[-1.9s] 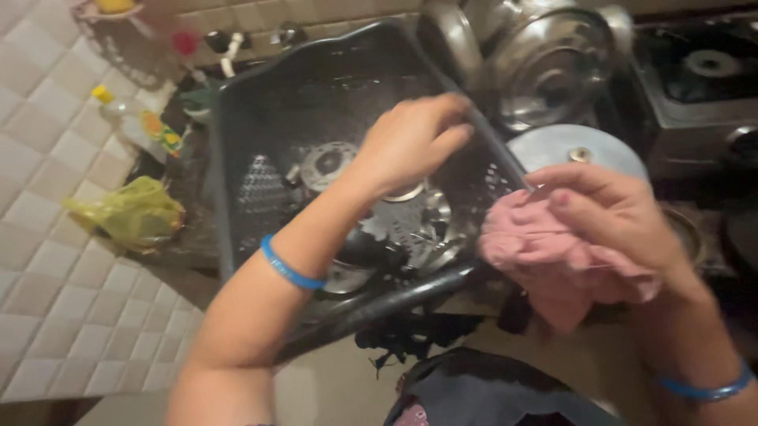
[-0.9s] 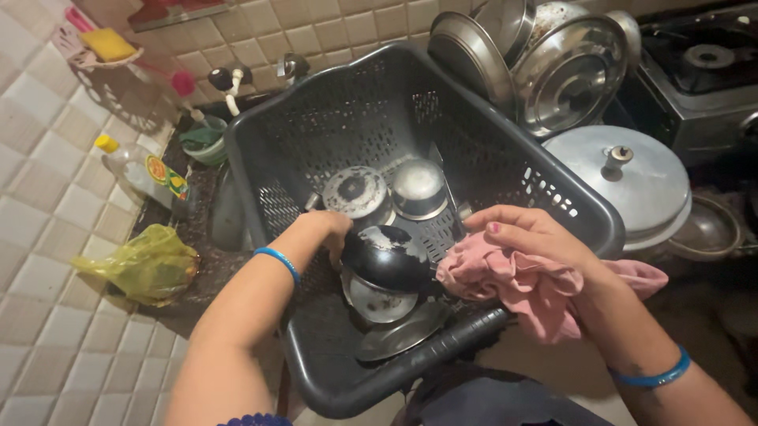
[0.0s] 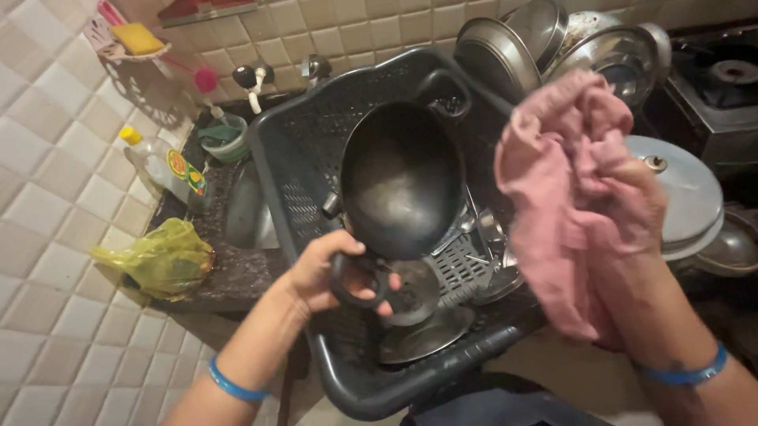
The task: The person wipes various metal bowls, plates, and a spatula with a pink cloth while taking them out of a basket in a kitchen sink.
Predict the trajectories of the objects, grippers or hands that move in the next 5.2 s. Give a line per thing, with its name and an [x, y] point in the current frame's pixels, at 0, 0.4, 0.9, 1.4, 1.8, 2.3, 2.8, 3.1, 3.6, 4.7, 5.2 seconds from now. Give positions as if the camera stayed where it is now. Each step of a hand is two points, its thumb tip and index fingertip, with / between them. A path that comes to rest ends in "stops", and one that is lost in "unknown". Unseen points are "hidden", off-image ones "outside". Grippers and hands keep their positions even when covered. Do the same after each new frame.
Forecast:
pink cloth: [563, 195] [402, 223] [397, 225] [427, 291] [507, 247] [512, 268] [457, 187] [456, 172] [491, 167] outside outside
small black two-handled wok: [402, 180] [437, 197] [418, 192] [384, 178] [443, 139] [417, 166] [375, 167] [359, 169] [393, 167] outside outside
left hand: [355, 246]/[402, 244] [381, 275]/[423, 288] [382, 268]/[415, 268] [395, 256]/[358, 170] [351, 194]/[408, 187] [316, 177]/[364, 155] [339, 160]/[381, 139] [293, 168]/[331, 145] [304, 168]/[340, 140] [600, 83]/[636, 95] [720, 92]/[733, 116]
right hand: [563, 154]/[586, 124] [424, 263]/[416, 261] [406, 244]/[399, 230] [396, 260]/[391, 198] [476, 195]/[471, 144] [508, 177]/[482, 153] [392, 232]/[376, 224] [458, 101]/[449, 74] [493, 124]/[499, 92] outside outside

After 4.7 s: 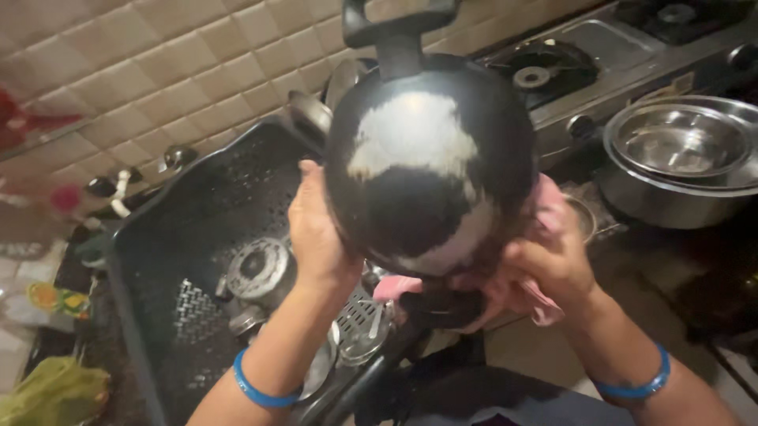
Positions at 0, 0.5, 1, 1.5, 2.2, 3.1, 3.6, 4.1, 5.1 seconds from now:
pink cloth: [531, 254] [574, 183] [635, 160] outside outside [497, 175] [406, 292] [384, 302] [337, 316]
small black two-handled wok: [429, 168] [513, 145] [594, 123] [680, 118] [678, 128] hidden hidden hidden hidden
steel ladle: [246, 321] [246, 321] [246, 321] hidden hidden hidden hidden hidden [273, 259]
left hand: [304, 168]/[347, 165] [429, 135]/[473, 140] [533, 133]/[543, 137] [624, 139]/[612, 131] [620, 143]/[595, 141] [432, 156]/[433, 134] [309, 311]/[301, 290] [276, 303]/[280, 300] [218, 248]/[264, 216]
right hand: [502, 246]/[500, 174] [551, 214]/[553, 205] [594, 182]/[586, 160] [680, 177]/[669, 156] [680, 160]/[670, 151] [497, 188]/[493, 167] [344, 333]/[319, 318] [325, 323]/[314, 314] [270, 309]/[260, 274]

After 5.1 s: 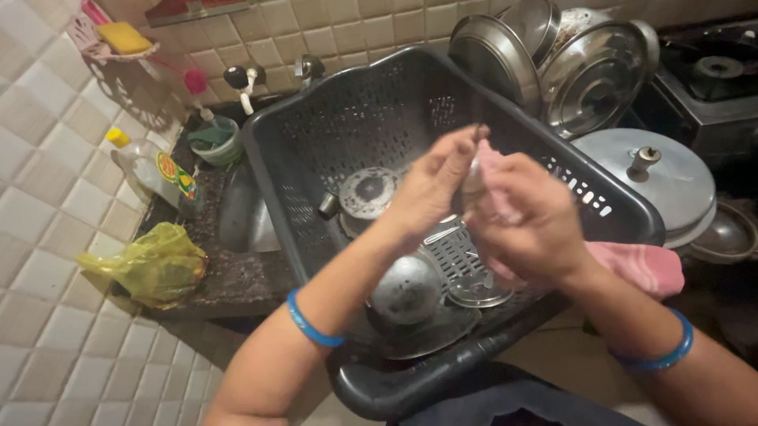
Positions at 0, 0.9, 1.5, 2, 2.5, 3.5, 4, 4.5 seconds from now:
pink cloth: [568, 243] [486, 152] [504, 78] [561, 137] [661, 325] outside outside outside
steel ladle: [476, 172] [407, 159] [503, 222] [514, 160] [698, 91] outside outside outside
left hand: [458, 137]/[478, 124] [464, 178]/[483, 163] [484, 220]/[493, 219] [499, 189]/[516, 186] [633, 141]/[617, 128] outside outside outside
right hand: [474, 219]/[479, 179] [483, 185]/[468, 170] [510, 130]/[509, 114] [552, 137]/[551, 113] [688, 266]/[645, 291] outside outside outside

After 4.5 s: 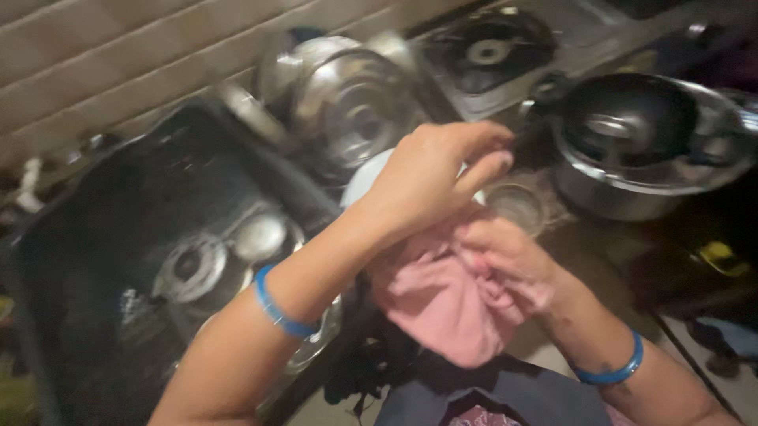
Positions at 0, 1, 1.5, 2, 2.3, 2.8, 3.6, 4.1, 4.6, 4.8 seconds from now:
pink cloth: [456, 296] [309, 354] [321, 346] [242, 322] [62, 327] [55, 302] [155, 362] [109, 340] [54, 280] [140, 371]
straight-sided rimmed steel pot: [263, 237] [263, 237] [269, 244] [174, 252] [75, 285] outside [27, 324] [77, 366] outside outside
left hand: [500, 165]/[504, 142] [288, 269]/[273, 216] [292, 263]/[279, 200] [153, 252]/[189, 216] [16, 316]/[130, 267] outside/[40, 276] outside/[104, 275] [83, 361]/[93, 349] outside/[61, 295] [48, 418]/[78, 361]
right hand: [469, 229]/[446, 241] [230, 333]/[233, 324] [253, 322]/[263, 310] [204, 292]/[199, 278] [87, 359]/[36, 373] [85, 341]/[54, 342] [147, 359]/[112, 327] [76, 314]/[75, 284] [75, 329]/[67, 324] [67, 260]/[63, 249]

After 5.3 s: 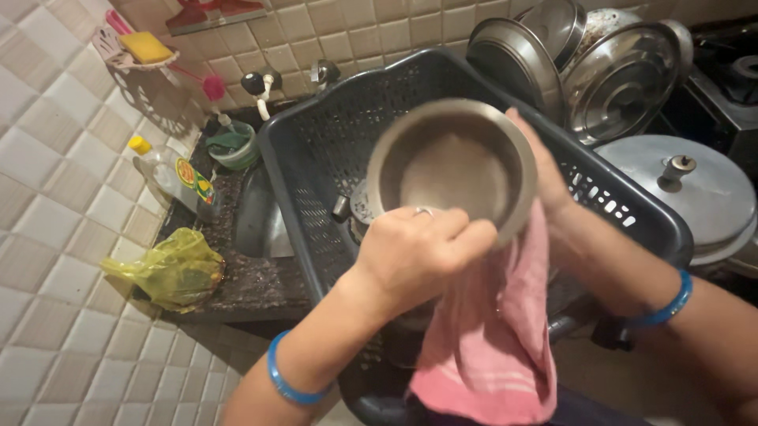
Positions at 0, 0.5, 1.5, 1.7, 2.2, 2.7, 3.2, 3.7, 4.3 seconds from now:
pink cloth: [491, 331] [535, 295] outside outside outside outside outside outside [609, 279]
straight-sided rimmed steel pot: [452, 175] [489, 171] outside outside outside outside [741, 232] outside outside
left hand: [474, 234]/[468, 242] [466, 205]/[406, 99] outside outside outside [741, 197]/[733, 199] [702, 198]/[693, 202] outside [451, 183]/[429, 174]
right hand: [514, 109]/[477, 128] [551, 152]/[510, 116] outside outside outside outside outside outside [596, 250]/[572, 239]

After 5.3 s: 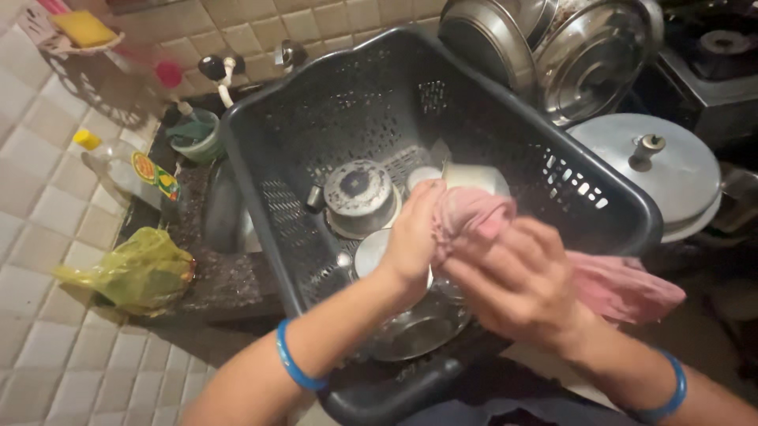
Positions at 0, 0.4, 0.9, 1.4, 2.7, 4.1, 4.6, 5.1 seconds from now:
pink cloth: [521, 243] [577, 290] [553, 293] [519, 184] [482, 278] [440, 131] [446, 154] [468, 201]
round-bottomed aluminium bowl: [471, 201] [508, 166] [475, 160] [439, 202] [431, 165] [406, 189] [395, 188] [378, 180]
left hand: [437, 182]/[457, 192] [533, 258]/[511, 219] [439, 224]/[437, 215] [411, 193]/[336, 102] [386, 193]/[361, 113] [388, 164]/[359, 76] [365, 188]/[337, 101] [354, 193]/[308, 105]
right hand: [469, 271]/[455, 260] [521, 197]/[503, 186] [537, 192]/[501, 160] [496, 207]/[487, 193] [417, 225]/[397, 214] [421, 149]/[415, 134] [417, 134]/[412, 120] [441, 115]/[439, 103]

